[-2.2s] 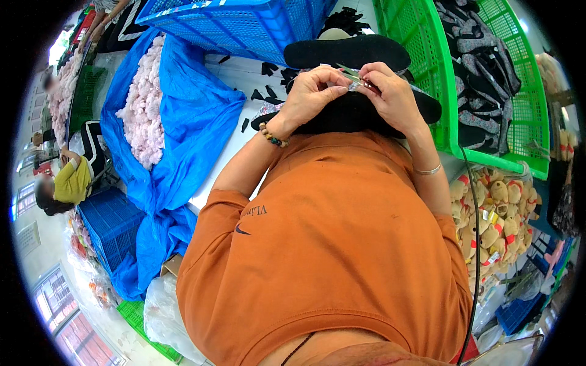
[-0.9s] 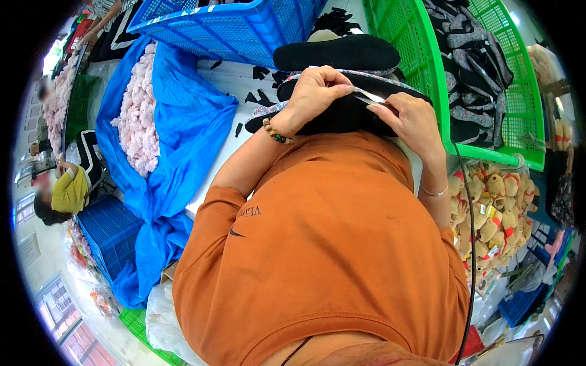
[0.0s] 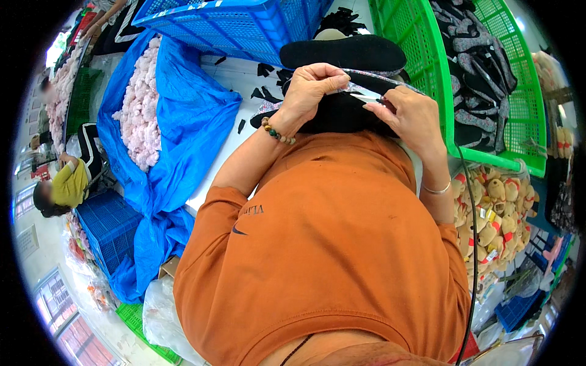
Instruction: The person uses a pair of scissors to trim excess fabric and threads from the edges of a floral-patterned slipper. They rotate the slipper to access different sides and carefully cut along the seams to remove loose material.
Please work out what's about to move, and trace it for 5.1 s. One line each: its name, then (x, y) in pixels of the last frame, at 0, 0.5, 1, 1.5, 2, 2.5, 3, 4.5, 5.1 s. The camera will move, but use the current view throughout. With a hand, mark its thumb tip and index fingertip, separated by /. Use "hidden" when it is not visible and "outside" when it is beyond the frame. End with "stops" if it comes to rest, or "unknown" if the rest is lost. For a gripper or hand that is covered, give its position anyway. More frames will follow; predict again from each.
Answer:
small metal scissors: (372, 97) (367, 102) (371, 94) (368, 103) (367, 104) (368, 102) (382, 79) (395, 65) (395, 67)
floral slipper with black sole: (350, 97) (347, 97) (346, 97) (345, 97) (343, 97) (342, 98) (341, 104) (307, 103) (299, 97)
left hand: (345, 77)/(347, 76) (342, 77)/(344, 76) (342, 73)/(345, 71) (335, 66)/(341, 66) (334, 65)/(342, 66) (335, 65)/(343, 67) (337, 66)/(345, 68) (326, 76)/(330, 66) (311, 55)/(322, 54)
right hand: (370, 107)/(391, 108) (364, 112)/(384, 107) (367, 103)/(388, 102) (363, 110)/(384, 107) (360, 110)/(380, 106) (362, 108)/(383, 106) (373, 89)/(393, 93) (371, 78)/(370, 76) (380, 69)/(384, 73)

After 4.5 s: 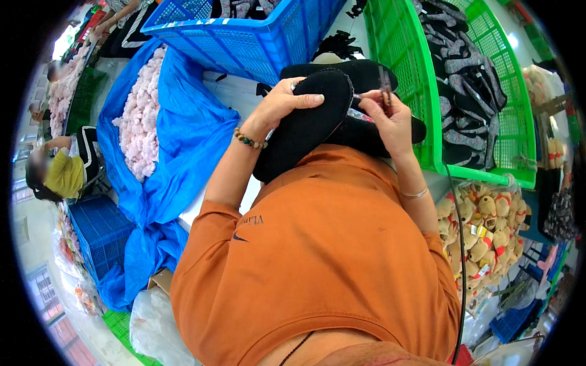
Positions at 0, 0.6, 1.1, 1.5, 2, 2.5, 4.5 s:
small metal scissors: (385, 89) (386, 91) (346, 111) (357, 99) (327, 123) (347, 109) (359, 111)
floral slipper with black sole: (304, 124) (297, 118) (296, 118) (304, 120) (299, 96) (316, 97) (295, 149)
left hand: (322, 99)/(326, 90) (310, 79)/(319, 78) (301, 79)/(320, 76) (310, 81)/(328, 82) (284, 43)/(301, 45) (312, 138)/(311, 103) (312, 140)/(325, 125)
right hand: (363, 102)/(362, 99) (371, 93)/(376, 97) (338, 120)/(355, 116) (349, 105)/(358, 107) (319, 142)/(323, 118) (333, 126)/(332, 117) (338, 131)/(340, 125)

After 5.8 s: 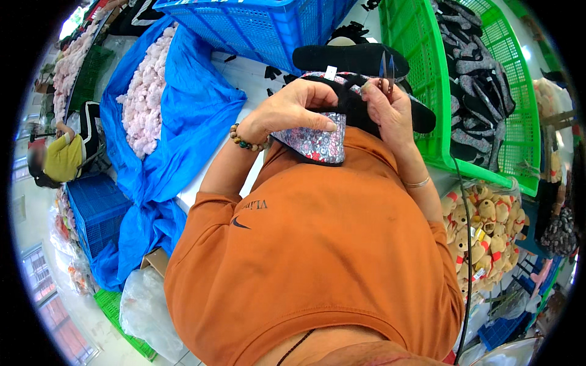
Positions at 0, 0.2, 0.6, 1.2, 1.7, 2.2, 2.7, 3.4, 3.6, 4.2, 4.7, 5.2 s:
small metal scissors: (386, 77) (377, 95) (360, 125) (348, 116) (349, 115) (354, 115) (357, 103) (342, 143) (359, 127) (363, 122) (349, 113) (349, 110)
black fabric strip: (350, 93) (354, 96) (346, 84) (353, 91) (352, 89) (354, 92) (339, 76) hidden hidden hidden hidden hidden
left hand: (333, 131)/(336, 114) (338, 121)/(340, 112) (328, 100)/(334, 97) (335, 95)/(338, 91) (334, 90)/(337, 93) (334, 92)/(337, 93) (334, 81)/(345, 79) (325, 132)/(325, 120) (323, 128)/(315, 115) (312, 116)/(321, 112) (318, 115)/(326, 111) (320, 123)/(328, 116)
right hand: (370, 87)/(364, 92) (372, 113)/(369, 118) (361, 134)/(367, 126) (345, 125)/(356, 115) (349, 124)/(358, 115) (353, 122)/(364, 114) (355, 121)/(358, 108) (341, 157)/(340, 132) (352, 145)/(359, 121) (360, 133)/(376, 120) (352, 125)/(368, 114) (353, 121)/(370, 116)

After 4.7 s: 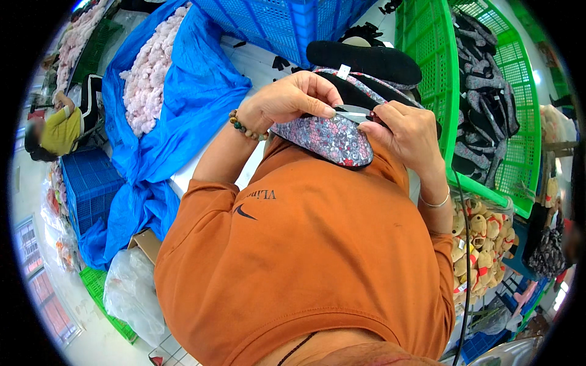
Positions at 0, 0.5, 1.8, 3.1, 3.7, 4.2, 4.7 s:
small metal scissors: (361, 114) (361, 111) (384, 98) hidden (382, 101) (410, 79) (403, 73)
floral slipper with black sole: (324, 137) (322, 134) (310, 55) (343, 79) (345, 87) (348, 83) (321, 102)
left hand: (330, 113)/(338, 110) (332, 121)/(339, 114) (342, 109)/(344, 109) (307, 87)/(314, 82) (354, 87)/(368, 81) (353, 66)/(367, 63) (339, 75)/(356, 65)
right hand: (363, 127)/(380, 118) (365, 124)/(381, 121) (367, 100)/(377, 97) (370, 105)/(369, 106) (377, 116)/(378, 114) (384, 94)/(404, 93) (381, 89)/(389, 75)

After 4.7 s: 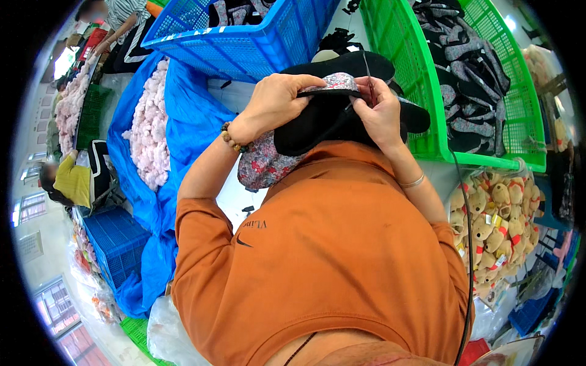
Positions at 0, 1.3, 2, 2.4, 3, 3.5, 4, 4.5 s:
small metal scissors: (368, 75) (352, 79) (382, 43) (370, 42) (378, 44) (381, 48) (385, 52) (390, 58)
floral slipper with black sole: (300, 128) (287, 142) (319, 102) (315, 102) (321, 97) (325, 96) (326, 102) (332, 101)
left hand: (308, 98)/(321, 83) (329, 89)/(333, 81) (327, 62)/(332, 60) (316, 58)/(321, 56) (330, 55)/(332, 56) (339, 53)/(342, 56) (350, 70)/(354, 63) (356, 70)/(356, 64)
right hand: (352, 98)/(356, 82) (331, 100)/(339, 84) (362, 61)/(361, 50) (351, 65)/(352, 52) (359, 61)/(365, 57) (349, 70)/(359, 61) (360, 53)/(364, 48) (373, 65)/(390, 61)

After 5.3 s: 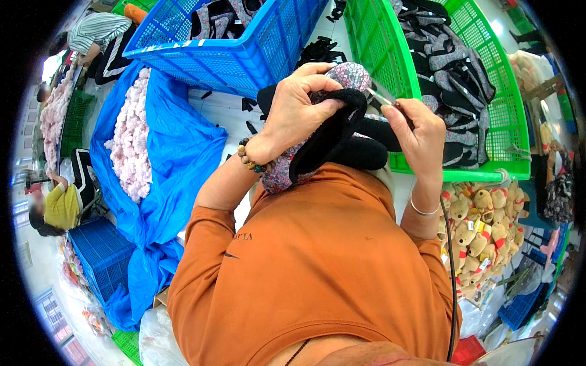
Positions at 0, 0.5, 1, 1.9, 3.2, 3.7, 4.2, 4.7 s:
small metal scissors: (386, 99) (385, 97) (370, 94) (370, 104) hidden (375, 86) (357, 93) (379, 98)
floral slipper with black sole: (320, 133) (323, 136) (319, 131) (324, 136) (323, 131) (316, 126) (312, 127) (308, 126)
left hand: (337, 104)/(339, 89) (345, 104)/(345, 95) (337, 101)/(343, 90) (351, 107)/(354, 98) (343, 102)/(347, 96) (321, 83)/(333, 81) (314, 77)/(327, 78) (311, 78)/(321, 79)
right hand: (383, 109)/(395, 108) (356, 106)/(378, 91) (350, 100)/(368, 97) (369, 115)/(392, 123) (354, 110)/(367, 103) (358, 113)/(356, 100) (343, 115)/(340, 103) (360, 106)/(359, 109)

